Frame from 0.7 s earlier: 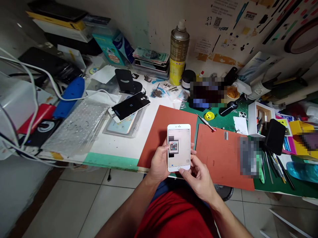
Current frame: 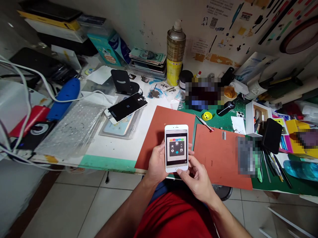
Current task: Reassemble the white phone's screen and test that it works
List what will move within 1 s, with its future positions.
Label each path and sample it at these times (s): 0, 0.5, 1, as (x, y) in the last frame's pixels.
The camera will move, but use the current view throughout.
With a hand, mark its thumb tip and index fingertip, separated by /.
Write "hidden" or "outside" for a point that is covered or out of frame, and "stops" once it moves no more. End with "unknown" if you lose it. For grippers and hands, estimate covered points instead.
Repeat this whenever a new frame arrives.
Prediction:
white smartphone: (176, 148) (176, 151) (172, 154)
left hand: (167, 143)/(179, 133) (161, 134)/(172, 123) (157, 129)/(175, 124)
right hand: (178, 169)/(177, 160) (180, 174)/(177, 166) (178, 176)/(174, 171)

